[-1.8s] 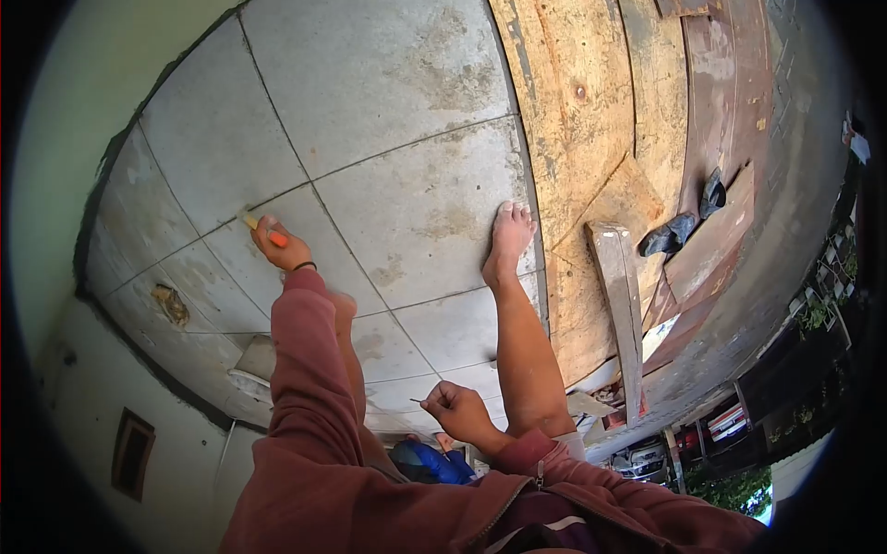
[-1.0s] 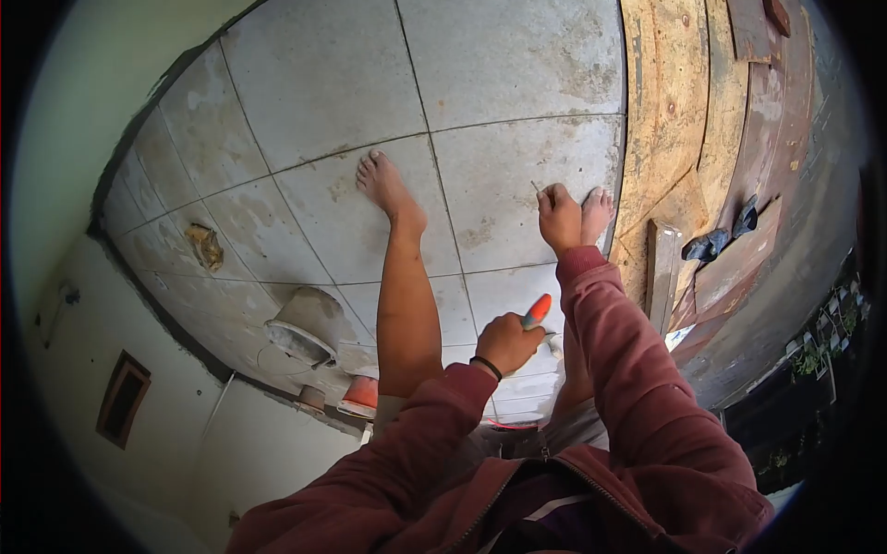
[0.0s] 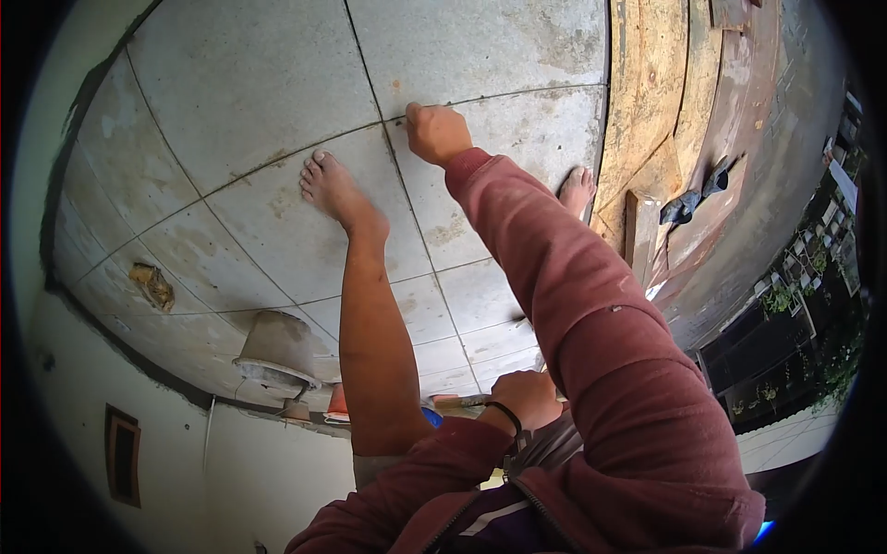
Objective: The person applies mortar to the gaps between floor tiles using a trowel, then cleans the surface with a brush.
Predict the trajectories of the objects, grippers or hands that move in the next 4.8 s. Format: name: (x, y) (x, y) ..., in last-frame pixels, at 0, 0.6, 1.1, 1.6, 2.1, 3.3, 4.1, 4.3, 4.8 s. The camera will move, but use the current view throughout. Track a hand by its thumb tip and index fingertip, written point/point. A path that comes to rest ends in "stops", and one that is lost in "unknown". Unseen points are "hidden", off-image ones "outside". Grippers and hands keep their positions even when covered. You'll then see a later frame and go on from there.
paintbrush with orange-tipped handle: (474, 402) (516, 392) (512, 389) (488, 394) (493, 398) (483, 400) (478, 397) (482, 398) (472, 401)
small thin metal nail: (401, 119) (624, 90) (578, 87) (488, 106) (565, 95) (489, 96) (354, 51) hidden hidden
left hand: (351, 157)/(339, 158) (569, 399)/(546, 400) (562, 389)/(542, 390) (553, 396)/(532, 396) (550, 404)/(528, 403) (419, 239)/(411, 241) (321, 165)/(319, 163) (322, 160)/(323, 162) (325, 167)/(321, 160)
right hand: (421, 122)/(424, 120) (611, 88)/(615, 91) (576, 90)/(579, 91) (501, 107)/(509, 117) (562, 97)/(564, 115) (499, 94)/(499, 89) (366, 56)/(364, 51) outside (372, 86)/(375, 72)

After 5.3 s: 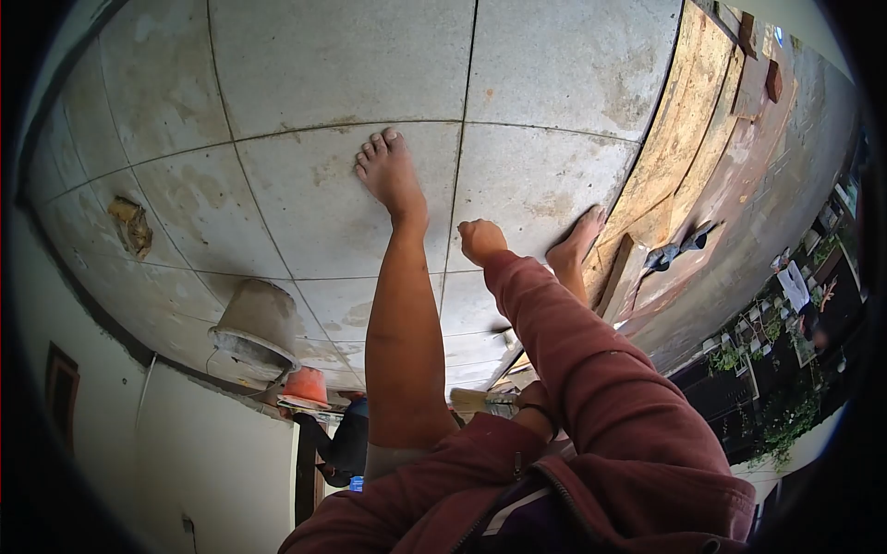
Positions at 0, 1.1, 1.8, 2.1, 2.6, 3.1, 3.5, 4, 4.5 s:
paintbrush with orange-tipped handle: (492, 403) (479, 105) (698, 205) (521, 188) (707, 288) (610, 329) (617, 314) (408, 428) (544, 485)
small thin metal nail: hidden (542, 367) (546, 359) (548, 356) (591, 292) (620, 239) (637, 204) hidden hidden
left hand: (394, 144)/(388, 139) (508, 116)/(497, 107) (696, 210)/(694, 207) (543, 180)/(534, 172) (711, 290)/(704, 286) (612, 334)/(607, 329) (619, 324)/(616, 318) (415, 442)/(406, 420) (527, 494)/(531, 477)
right hand: (462, 224)/(464, 225) (552, 366)/(556, 369) (555, 354)/(549, 341) (553, 358)/(553, 358) (581, 296)/(579, 292) (643, 151)/(643, 154) (640, 210)/(640, 214) (419, 459)/(416, 453) (419, 470)/(416, 468)

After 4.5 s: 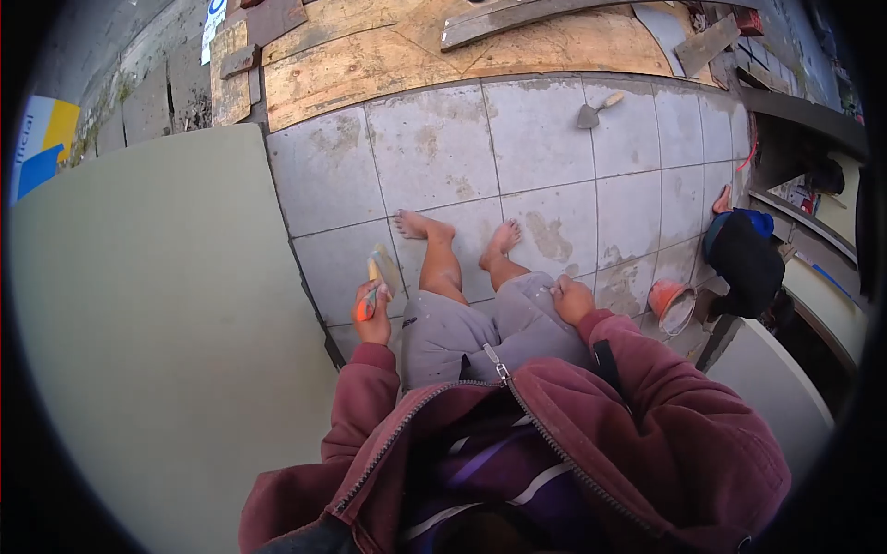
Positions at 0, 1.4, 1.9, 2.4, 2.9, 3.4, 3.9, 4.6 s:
paintbrush with orange-tipped handle: (374, 284) (444, 115) (457, 62) (496, 103) (486, 48) (375, 83) (385, 98) (568, 210)
left hand: (384, 289)/(381, 284) (439, 126)/(443, 123) (460, 81)/(463, 80) (493, 116)/(498, 114) (485, 60)/(488, 60) (381, 103)/(384, 102) (381, 109)/(383, 107) (561, 212)/(565, 209)
right hand: (553, 289)/(559, 289) (518, 321)/(517, 328) (517, 234)/(517, 241) (517, 230)/(513, 232) (523, 220)/(521, 223) (521, 213)/(521, 219) (519, 209)/(520, 217) (537, 309)/(536, 314)

